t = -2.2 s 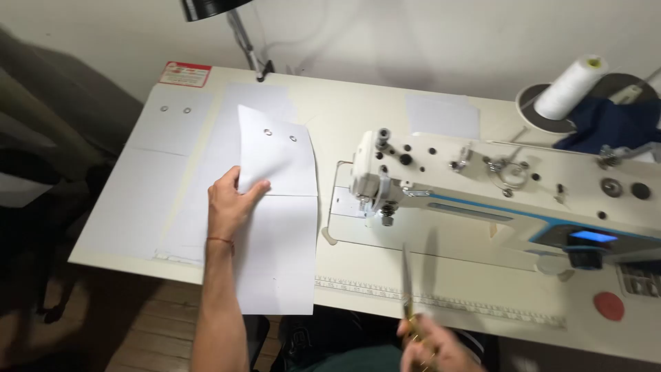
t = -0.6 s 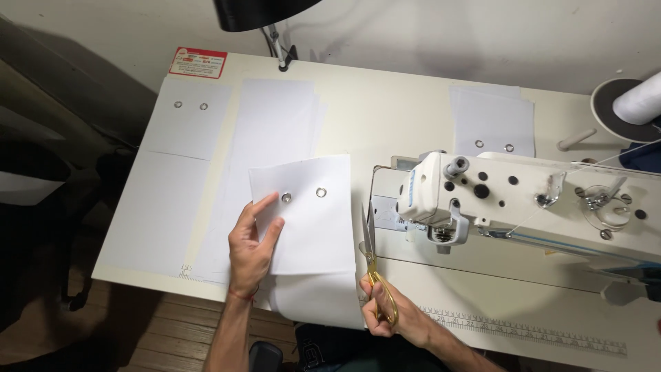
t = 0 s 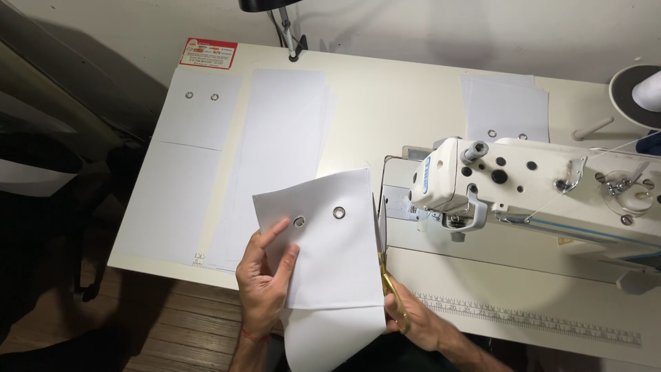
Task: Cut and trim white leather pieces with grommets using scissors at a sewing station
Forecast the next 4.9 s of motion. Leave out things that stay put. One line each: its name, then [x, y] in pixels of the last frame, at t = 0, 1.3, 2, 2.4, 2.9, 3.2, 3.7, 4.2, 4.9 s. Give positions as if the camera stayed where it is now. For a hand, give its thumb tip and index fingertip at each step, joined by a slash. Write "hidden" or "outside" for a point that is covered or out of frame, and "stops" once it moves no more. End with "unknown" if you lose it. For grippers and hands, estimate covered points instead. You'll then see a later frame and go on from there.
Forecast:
gold-handled scissors: [384, 267] [395, 295] [391, 266] [389, 262] [388, 260] [399, 279] [402, 277] [432, 254] [458, 259]
long sewn white leather piece with grommets: [326, 279] [341, 273] [343, 281] [342, 285] [324, 285] [303, 277] [299, 282] [291, 280] [331, 364]
left hand: [296, 248]/[285, 220] [305, 265]/[298, 241] [310, 275]/[303, 252] [310, 279]/[304, 256] [295, 273]/[296, 243] [278, 261]/[290, 226] [278, 258]/[297, 225] [264, 268]/[264, 218] outside/[220, 317]
right hand: [392, 296]/[375, 266] [371, 298]/[356, 265] [375, 293]/[357, 273] [380, 292]/[360, 279] [379, 293]/[385, 291] [403, 318]/[403, 312] [399, 310]/[416, 310] [452, 292]/[447, 257] [374, 315]/[372, 304]

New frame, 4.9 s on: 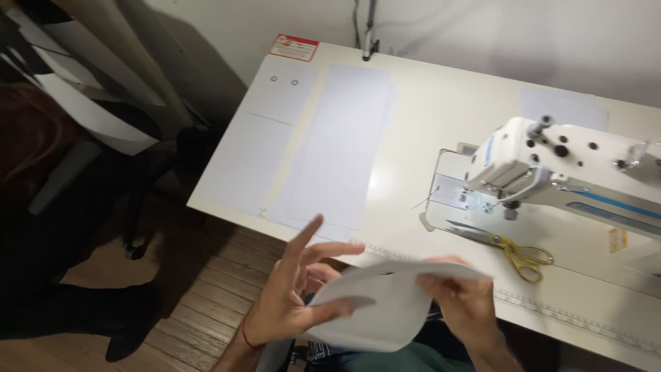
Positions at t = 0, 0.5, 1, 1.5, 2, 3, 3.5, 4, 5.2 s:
gold-handled scissors: [506, 245] [506, 245] [506, 245] [506, 245] [526, 276] [660, 331] stops
long sewn white leather piece with grommets: [384, 302] [262, 157] [262, 125] stops
short white leather piece with grommets: [560, 109] [560, 109] [560, 109] [560, 109] [560, 109] [563, 101] [319, 150] [220, 124] [329, 163]
long plain white leather piece: [339, 147] [339, 147] [339, 147] [339, 147] [339, 147] [339, 147] [339, 147] [338, 148] [377, 183]
left hand: [348, 307]/[316, 218] [219, 233]/[205, 217] [226, 181]/[201, 169] [429, 121]/[431, 114] [536, 127]/[534, 101] [532, 80]/[532, 75] [297, 130]/[294, 129] [205, 126]/[205, 117] [294, 150]/[292, 137]
right hand: [422, 277]/[421, 268] [317, 94]/[310, 92] [332, 126]/[332, 110] [380, 278]/[386, 265] [531, 305]/[537, 292] [623, 341]/[630, 339] [385, 256]/[385, 236] [353, 218]/[344, 212] [379, 205]/[405, 176]

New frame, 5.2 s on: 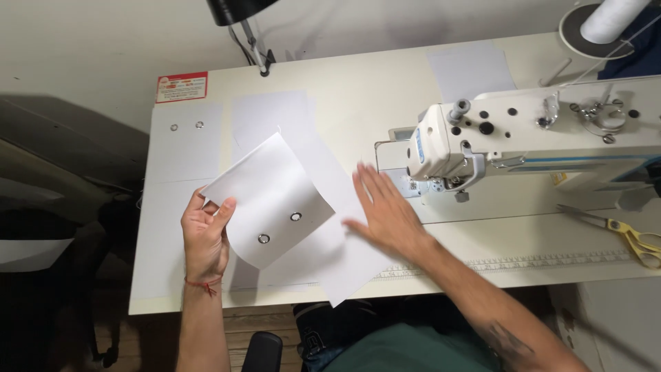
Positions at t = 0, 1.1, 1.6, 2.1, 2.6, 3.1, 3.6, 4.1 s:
short white leather piece with grommets: [271, 199] [344, 224] [367, 235] [371, 235] [367, 233] [367, 235] stops
long plain white leather piece: [328, 196] [340, 172] [350, 182] stops
left hand: [228, 200]/[220, 185] [309, 214]/[301, 189] [333, 219]/[332, 197] [331, 211]/[328, 199] [348, 237]/[312, 186] [352, 246]/[314, 201] [359, 258]/[323, 204] [400, 240]/[387, 192]
right hand: [339, 222]/[353, 178] [380, 300]/[378, 267] [425, 281]/[435, 253] [423, 273]/[423, 261] stops

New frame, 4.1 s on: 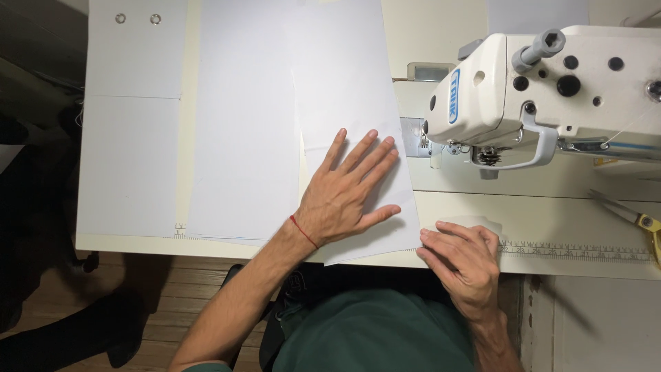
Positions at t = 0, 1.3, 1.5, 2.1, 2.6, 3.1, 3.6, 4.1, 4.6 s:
short white leather piece with grommets: [367, 203] [368, 200] [368, 200] [380, 207] [384, 209] [386, 200] [384, 195] stops
long plain white leather piece: [351, 125] [356, 126] [356, 126] [373, 136] [378, 137] [383, 127] [385, 122] [385, 124] [380, 124]
left hand: [401, 211]/[397, 150] [397, 195]/[395, 138] [398, 195]/[396, 140] [410, 204]/[412, 149] [416, 207]/[419, 151] [418, 198]/[425, 141] stops
right hand: [419, 247]/[423, 240] [426, 259]/[420, 245] [426, 260]/[420, 246] [433, 272]/[428, 256] [435, 276]/[432, 259] [429, 273]/[432, 251] [420, 274]/[426, 248] [420, 279]/[425, 249] [481, 150]/[481, 134]

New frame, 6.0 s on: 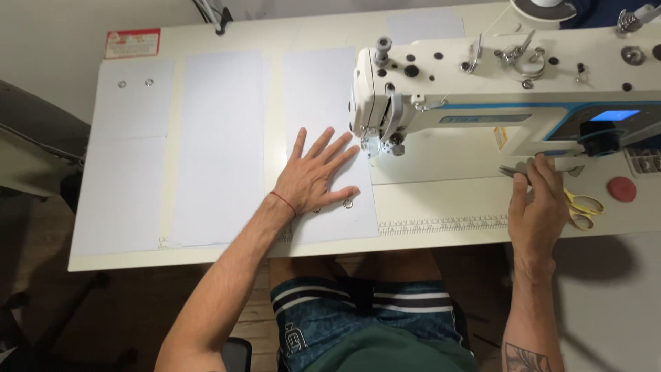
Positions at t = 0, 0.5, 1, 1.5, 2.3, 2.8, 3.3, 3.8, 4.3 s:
short white leather piece with grommets: [332, 193] [332, 194] [332, 193] [331, 194] [331, 194] [331, 193] [332, 191] [332, 186] [332, 180]
long plain white leather piece: [322, 141] [324, 141] [324, 140] [324, 140] [325, 140] [325, 139] [325, 134] [325, 130] [325, 124]
left hand: [356, 191]/[358, 146] [358, 204]/[358, 145] [359, 206]/[358, 147] [358, 207]/[358, 148] [360, 207]/[360, 150] [362, 225]/[365, 160] [360, 231]/[360, 154] [361, 227]/[361, 149] [361, 220]/[361, 142]
right hand: [519, 177]/[528, 165] [517, 176]/[529, 164] [518, 177]/[529, 165] [516, 175]/[533, 162] [376, 259]/[377, 238] [375, 261]/[375, 239] [371, 255]/[376, 235] [369, 250]/[377, 231] [369, 244]/[378, 224]

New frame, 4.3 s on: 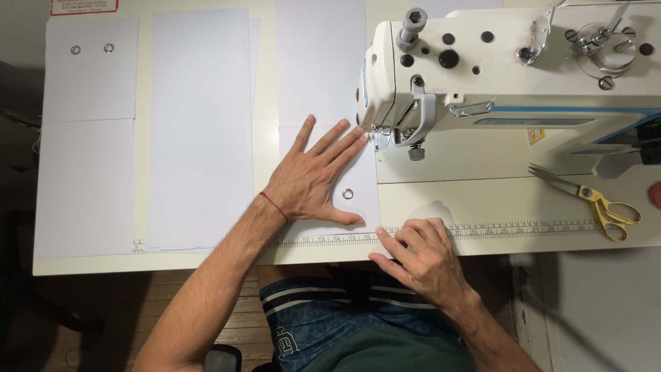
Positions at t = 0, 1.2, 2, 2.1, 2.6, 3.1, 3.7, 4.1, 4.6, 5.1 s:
short white leather piece with grommets: [329, 179] [330, 156] [331, 138] [330, 135] [329, 125] [328, 116] [328, 104] [326, 99] [323, 92] [322, 88]
long plain white leather piece: [322, 111] [325, 89] [326, 72] [325, 70] [322, 61] [322, 55] [322, 45] [322, 41] [320, 34] [319, 30]
left hand: [362, 227]/[365, 135] [366, 199]/[365, 118] [364, 181]/[368, 98] [364, 178]/[367, 96] [359, 171]/[364, 80] [358, 159]/[365, 71] [357, 147]/[362, 61] [355, 142]/[369, 74] [354, 134]/[361, 71] [351, 130]/[362, 64]
right hand: [370, 252]/[380, 232] [372, 228]/[379, 207] [370, 210]/[378, 189] [369, 207]/[377, 186] [367, 201]/[378, 173] [367, 192]/[376, 166] [366, 184]/[378, 153] [367, 182]/[376, 146] [542, 179]/[576, 165] [541, 189]/[600, 166]

